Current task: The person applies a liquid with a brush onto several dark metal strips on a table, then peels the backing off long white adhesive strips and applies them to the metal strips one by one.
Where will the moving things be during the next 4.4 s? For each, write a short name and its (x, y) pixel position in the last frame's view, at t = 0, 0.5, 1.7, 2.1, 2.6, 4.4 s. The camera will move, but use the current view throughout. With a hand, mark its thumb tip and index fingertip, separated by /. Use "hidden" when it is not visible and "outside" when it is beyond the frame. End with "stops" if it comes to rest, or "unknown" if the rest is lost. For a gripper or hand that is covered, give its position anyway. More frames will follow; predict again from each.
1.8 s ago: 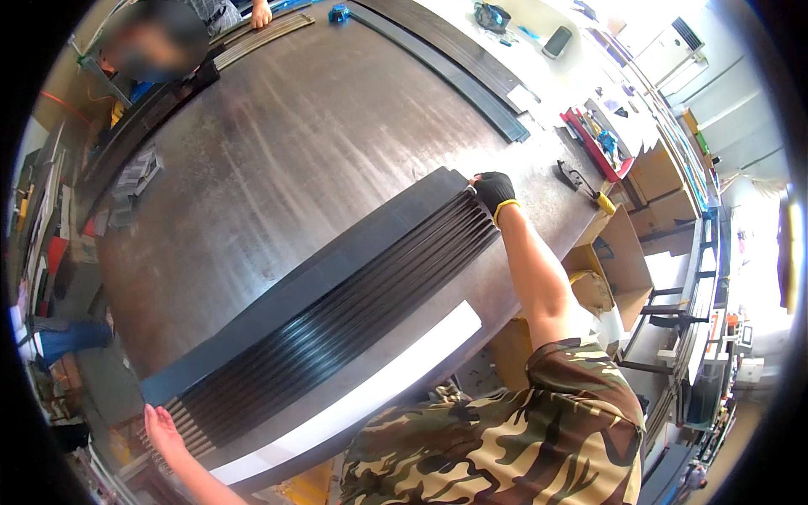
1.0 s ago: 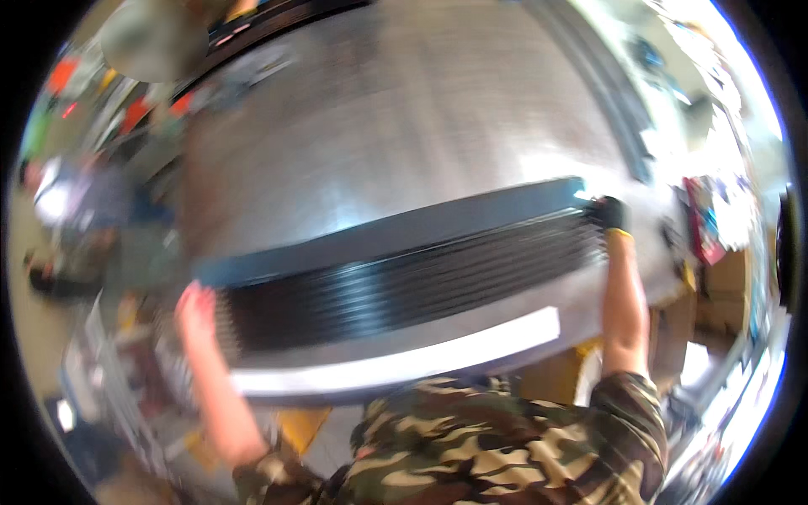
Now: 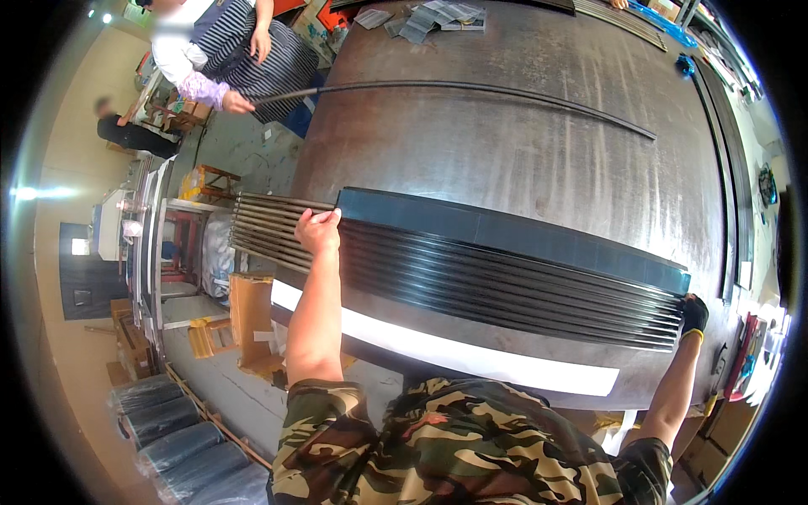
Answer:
long dark glossy adhesive strip: (524, 231) (525, 231) (535, 212) stops
long white backing paper: (448, 355) (448, 355) (448, 355) (448, 355) (368, 293) (604, 440)
left hand: (336, 213)/(328, 214) (337, 212)/(329, 214) (343, 225)/(332, 219) (292, 283)/(278, 277) (292, 287)/(285, 284) (548, 401)/(576, 369)
right hand: (688, 294)/(686, 292) (688, 293)/(685, 293) (628, 294)/(639, 277) (470, 328)/(465, 307) (349, 341)/(337, 325) (596, 462)/(615, 461)

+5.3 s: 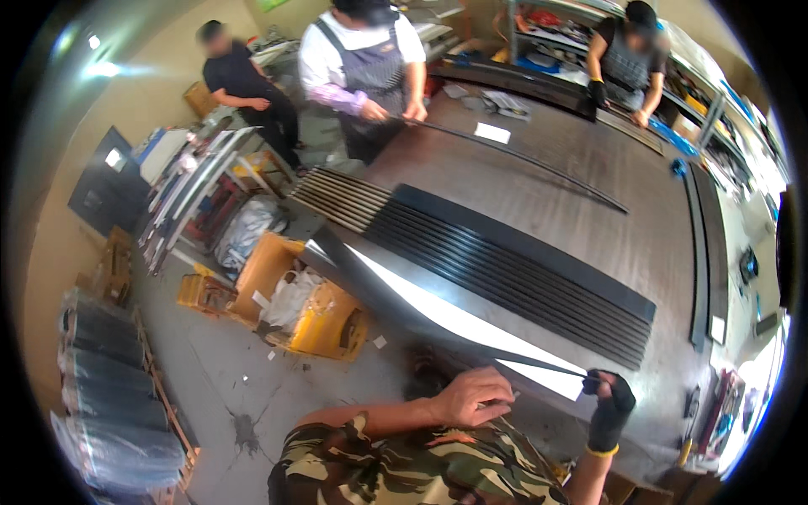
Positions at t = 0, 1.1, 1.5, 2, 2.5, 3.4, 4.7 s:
long dark glossy adhesive strip: (423, 335) (437, 319) (434, 311) (440, 314) (504, 306) (530, 267) (520, 272)
left hand: (504, 409)/(512, 394) (338, 262)/(338, 261) (340, 270)/(335, 267) (336, 260)/(335, 261) (312, 213)/(312, 216) (362, 170)/(361, 171) (384, 212)/(378, 211)
right hand: (603, 384)/(597, 375) (562, 344)/(564, 340) (461, 287)/(465, 290) (527, 302)/(530, 312) (646, 365)/(643, 378) (645, 338)/(644, 346) (659, 354)/(655, 358)

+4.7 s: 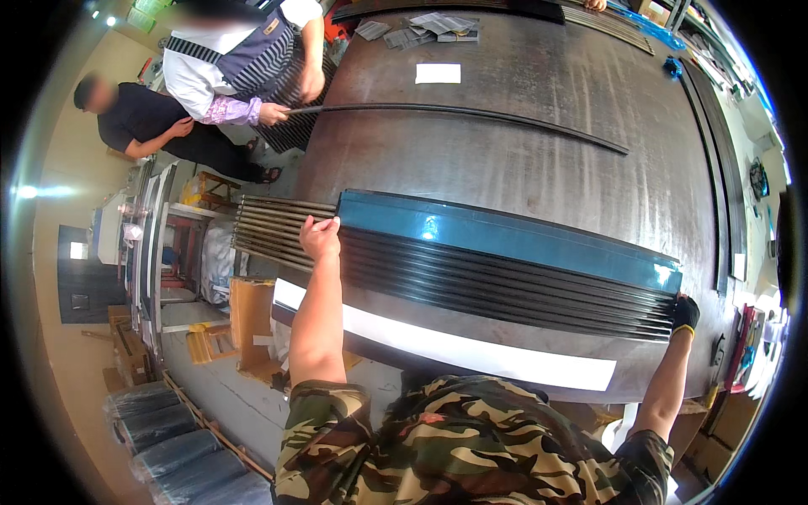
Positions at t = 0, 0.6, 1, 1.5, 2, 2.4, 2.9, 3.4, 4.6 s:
long dark glossy adhesive strip: (518, 240) (515, 241) (524, 221) stops
long dark glossy adhesive strip: hidden hidden hidden hidden hidden (285, 318) (453, 335) (495, 369) (482, 411)
long white backing paper: (444, 350) (444, 350) (444, 350) (373, 303) (355, 303) (366, 360) (606, 356) (612, 462) (634, 477)
left hand: (335, 219)/(328, 220) (333, 221)/(326, 222) (288, 250)/(280, 255) (296, 279)/(284, 275) (281, 278)/(275, 275) (318, 315)/(340, 314) (353, 303)/(342, 302) (539, 407)/(564, 373) (554, 387)/(567, 372)
right hand: (680, 291)/(677, 293) (678, 289)/(674, 293) (703, 306)/(703, 312) (367, 351)/(353, 333) (367, 344)/(354, 330) (362, 337)/(348, 326) (599, 413)/(600, 409) (603, 476)/(613, 475) (614, 382)/(618, 367)

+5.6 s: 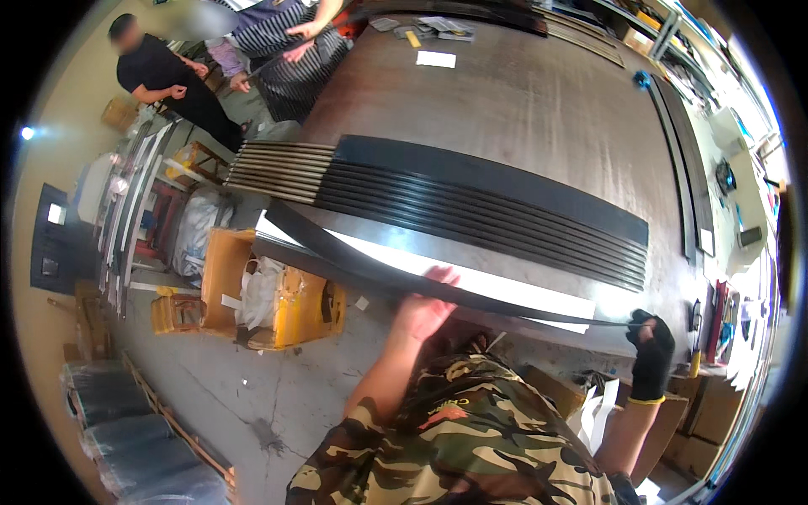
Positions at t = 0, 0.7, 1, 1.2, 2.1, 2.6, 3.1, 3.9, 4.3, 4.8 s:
long dark glossy adhesive strip: (423, 289) (439, 282) (467, 267) (501, 213) (502, 205) (490, 206) (492, 206) (498, 182) stops
long white backing paper: (417, 264) (417, 264) (417, 264) (417, 264) (417, 264) (417, 264) (417, 264) (417, 264) (376, 268) (340, 254)
left hand: (429, 287)/(436, 267) (272, 241)/(275, 242) (256, 203)/(257, 203) (277, 155)/(277, 156) (296, 138)/(297, 138) (323, 166)/(319, 169) (325, 174)/(319, 174) (271, 206)/(261, 209) (278, 229)/(268, 223) (266, 224)/(261, 223)
right hand: (643, 325)/(641, 327) (623, 339)/(628, 348) (641, 290)/(640, 297) (652, 262)/(647, 268) (637, 265)/(639, 269) (648, 274)/(649, 276) (648, 273)/(645, 277) (666, 286)/(665, 290) (373, 277)/(362, 247) (343, 283)/(332, 266)

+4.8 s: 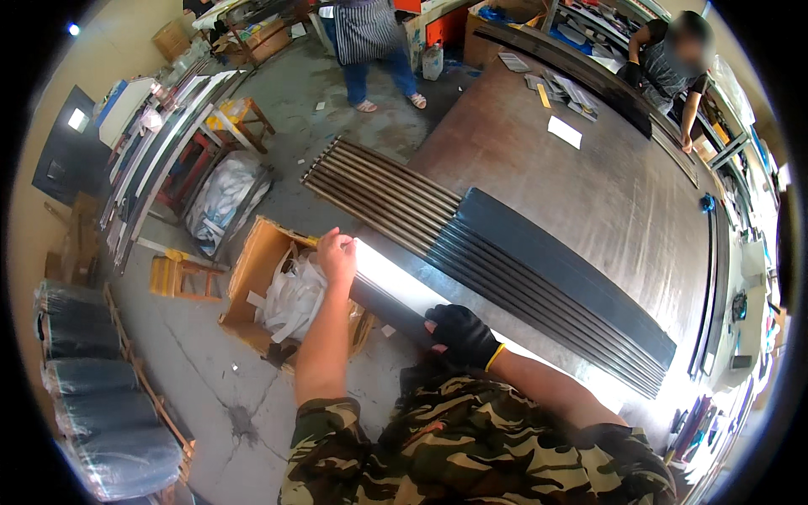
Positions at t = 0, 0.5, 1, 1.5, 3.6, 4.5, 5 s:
long dark glossy adhesive strip: hidden (379, 276) (500, 363) (582, 403) (519, 376) (519, 362) (622, 324)
long white backing paper: (417, 297) (422, 346) (576, 453) (538, 502) hidden hidden hidden
left hand: (352, 244)/(347, 242) (433, 300)/(429, 291) (419, 294)/(410, 289) (569, 423)/(599, 401) (368, 281)/(372, 278) (364, 282)/(357, 273) (413, 195)/(401, 187)
right hand: (438, 346)/(432, 326) (443, 336)/(436, 324) (582, 479)/(588, 473) outside (630, 433)/(629, 439) (634, 423)/(635, 430) (666, 379)/(665, 380)

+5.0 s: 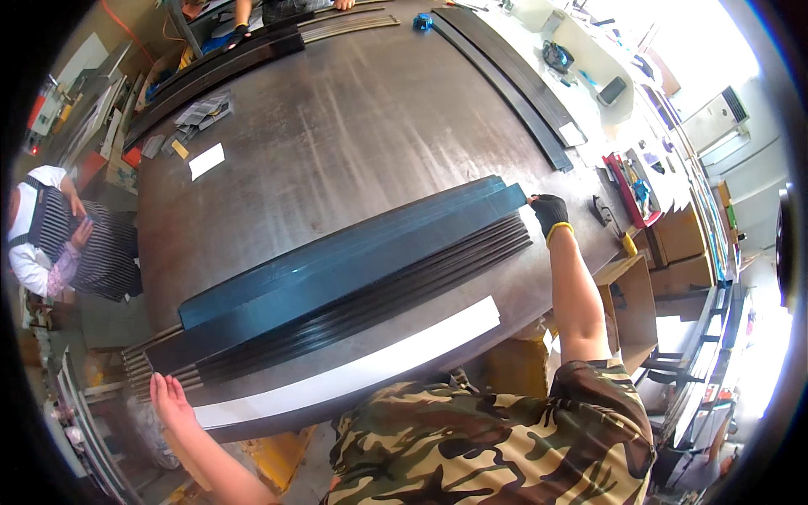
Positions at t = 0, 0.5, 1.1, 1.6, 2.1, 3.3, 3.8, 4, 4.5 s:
long dark glossy adhesive strip: (347, 280) (358, 279) (332, 275) (336, 268) (334, 270) (302, 279) stops
long white backing paper: (360, 374) (360, 374) (360, 374) (360, 374) (360, 374) (295, 378) (282, 375) (281, 375) (324, 402)
left hand: (156, 377)/(154, 373) (146, 359)/(144, 356) (179, 344)/(176, 345) (198, 345)/(194, 348) (198, 347)/(195, 350) (207, 411)/(196, 412) (204, 413)/(194, 414) (196, 414)/(191, 415) (243, 419)/(245, 412)
right hand: (526, 199)/(527, 199) (517, 211)/(519, 214) (528, 203)/(531, 209) (528, 204)/(528, 206) (526, 204)/(527, 207) (286, 408)/(270, 399) (270, 419)/(261, 415) (266, 421)/(261, 416) (273, 415)/(263, 409)

